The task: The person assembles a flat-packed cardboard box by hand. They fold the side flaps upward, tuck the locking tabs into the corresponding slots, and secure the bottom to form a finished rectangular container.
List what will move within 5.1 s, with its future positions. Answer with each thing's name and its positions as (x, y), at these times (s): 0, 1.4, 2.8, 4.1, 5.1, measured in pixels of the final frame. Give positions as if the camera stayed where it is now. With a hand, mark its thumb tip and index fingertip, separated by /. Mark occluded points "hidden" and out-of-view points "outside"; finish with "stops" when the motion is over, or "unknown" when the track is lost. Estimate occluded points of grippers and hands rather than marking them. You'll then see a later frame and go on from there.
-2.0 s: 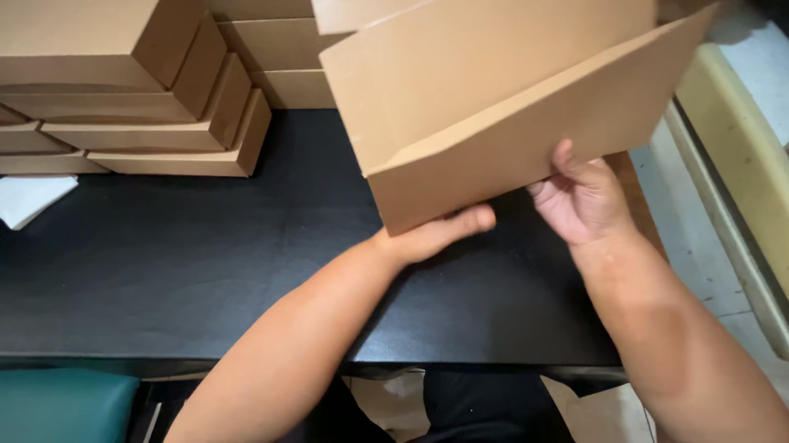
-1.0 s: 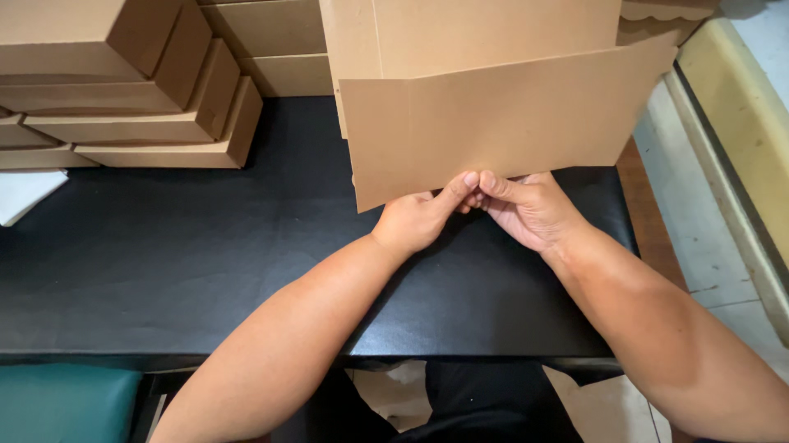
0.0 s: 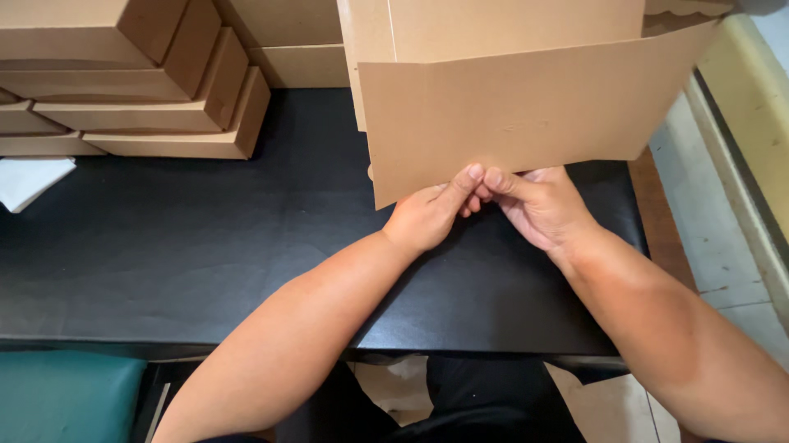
flat brown cardboard box blank: (512, 89) (530, 74) (518, 64) (484, 138) (477, 139)
left hand: (473, 168)/(485, 192) (455, 151)/(464, 168) (438, 141)/(440, 147) (343, 89)/(384, 89) (390, 142)/(392, 129)
right hand: (494, 172)/(487, 174) (534, 137)/(526, 142) (592, 109)/(561, 108) (717, 72)/(625, 80) (569, 145)/(559, 122)

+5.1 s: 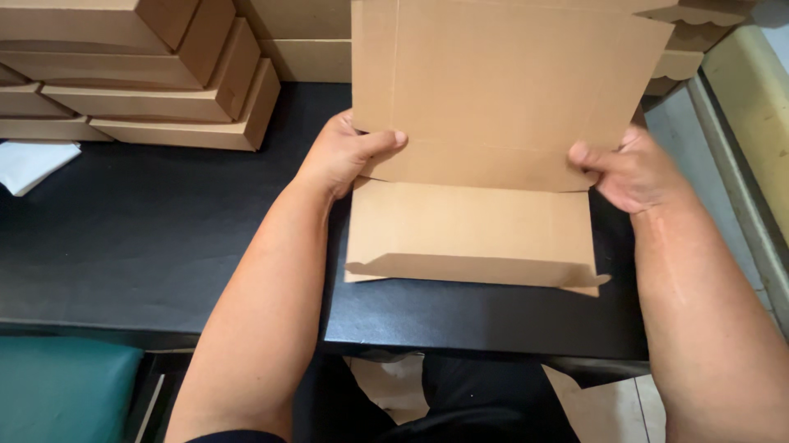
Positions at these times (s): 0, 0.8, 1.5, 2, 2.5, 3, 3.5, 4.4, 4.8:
flat brown cardboard box blank: (487, 135) (500, 139) (464, 238) (476, 287) (481, 166) (543, 62) (574, 65) (517, 60) (513, 58)
left hand: (401, 137)/(402, 124) (406, 151)/(412, 129) (391, 161)/(398, 159) (415, 193)/(420, 190) (408, 149)/(424, 124) (490, 200)/(490, 148) (465, 153)/(468, 152) (452, 121)/(465, 140) (454, 122)/(459, 147)
right hand: (578, 143)/(569, 120) (569, 152)/(567, 124) (592, 141)/(560, 135) (528, 246)/(507, 238) (578, 178)/(569, 156) (558, 129)/(563, 121) (534, 131)/(526, 118) (532, 132)/(516, 146) (623, 101)/(644, 89)

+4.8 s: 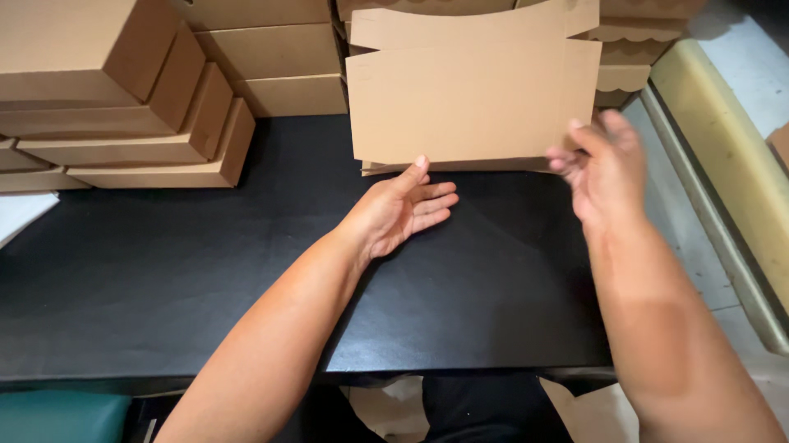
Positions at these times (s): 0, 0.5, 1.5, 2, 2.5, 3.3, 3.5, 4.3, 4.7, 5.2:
flat brown cardboard box blank: (471, 92) (452, 97) (466, 108) (472, 113) (455, 113) (443, 113) (428, 108) (409, 108) (405, 112) (396, 112)
left hand: (419, 157)/(430, 176) (422, 162)/(441, 160) (432, 168)/(437, 163) (450, 181)/(455, 184) (445, 179)/(449, 179) (453, 189)/(453, 179) (448, 185)/(448, 180) (448, 183)/(451, 179) (450, 182)/(451, 183) (444, 180)/(444, 175)
right hand: (577, 127)/(596, 114) (583, 119)/(557, 125) (457, 197)/(453, 181) (463, 188)/(457, 186) (468, 186)/(459, 183) (479, 178)/(474, 176) (486, 172)/(474, 174) (490, 169)/(475, 172) (481, 175)/(478, 167) (501, 160)/(478, 179)

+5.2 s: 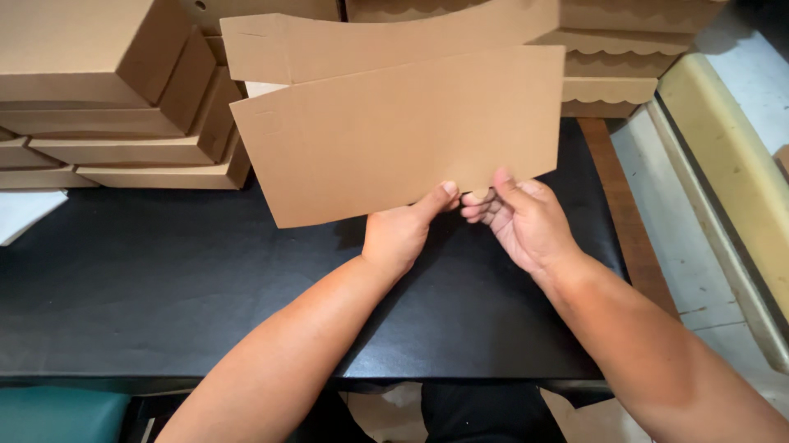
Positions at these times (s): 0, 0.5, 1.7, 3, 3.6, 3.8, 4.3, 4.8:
flat brown cardboard box blank: (401, 117) (410, 108) (484, 105) (522, 95) (546, 94) (550, 92) (547, 101) (544, 93)
left hand: (447, 186)/(447, 182) (440, 180)/(440, 172) (422, 167)/(426, 165) (429, 170)/(434, 168) (438, 178)/(436, 172) (439, 180)/(436, 173) (447, 189)/(441, 172) (444, 184)/(442, 177)
right hand: (505, 168)/(482, 186) (523, 155)/(492, 170) (493, 174)/(488, 167) (492, 172)/(481, 170) (484, 178)/(485, 169) (486, 176)/(484, 171) (475, 189)/(475, 171) (488, 176)/(478, 176)

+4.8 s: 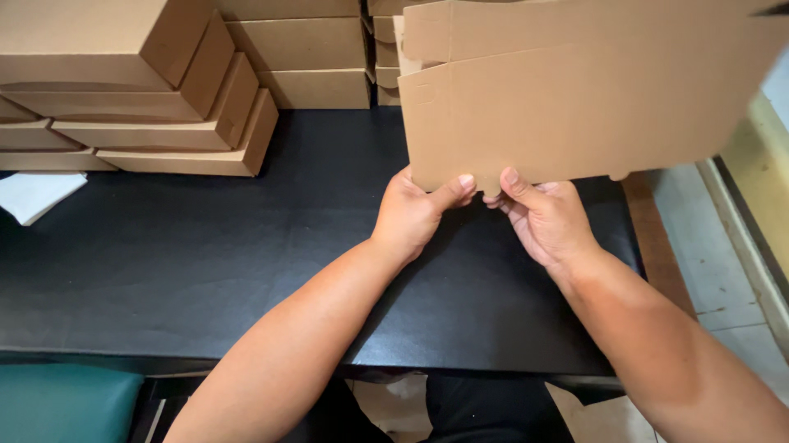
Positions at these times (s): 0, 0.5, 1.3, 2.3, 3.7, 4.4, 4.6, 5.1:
flat brown cardboard box blank: (573, 89) (544, 78) (503, 89) (483, 154) (467, 182) (469, 185) (465, 193) (462, 207)
left hand: (466, 177)/(464, 171) (445, 162)/(444, 157) (403, 151)/(400, 138) (405, 201)/(411, 169) (465, 228)/(481, 126) (478, 214)/(499, 131) (486, 231)/(497, 132) (482, 234)/(481, 133)
right hand: (512, 171)/(501, 171) (555, 143)/(548, 144) (579, 136)/(570, 128) (584, 152)/(617, 112) (541, 204)/(535, 154) (555, 197)/(552, 152) (552, 202)/(545, 161) (548, 205)/(539, 165)

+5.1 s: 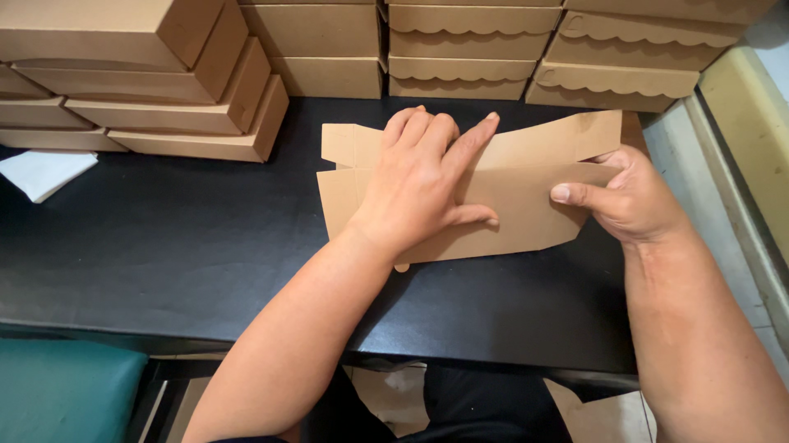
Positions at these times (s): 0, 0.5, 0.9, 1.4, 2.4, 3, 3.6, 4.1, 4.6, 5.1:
flat brown cardboard box blank: (471, 193) (470, 197) (464, 199) (458, 206) (482, 192) (517, 188) (535, 191) (543, 195) (553, 199) (554, 200)
left hand: (491, 221)/(495, 115) (491, 222)/(488, 117) (492, 223)/(470, 141) (495, 217)/(458, 175) (477, 191)/(435, 165) (480, 178)/(451, 166) (494, 186)/(476, 171) (496, 182)/(484, 174) (508, 194)/(494, 188) (514, 206)/(492, 197)
right hand: (559, 193)/(552, 152) (561, 193)/(553, 150) (575, 174)/(614, 88) (541, 191)/(547, 186) (567, 149)/(567, 142) (540, 164)/(541, 153) (534, 160)/(534, 162) (530, 163)/(530, 163) (510, 189)/(510, 179) (513, 186)/(520, 189)

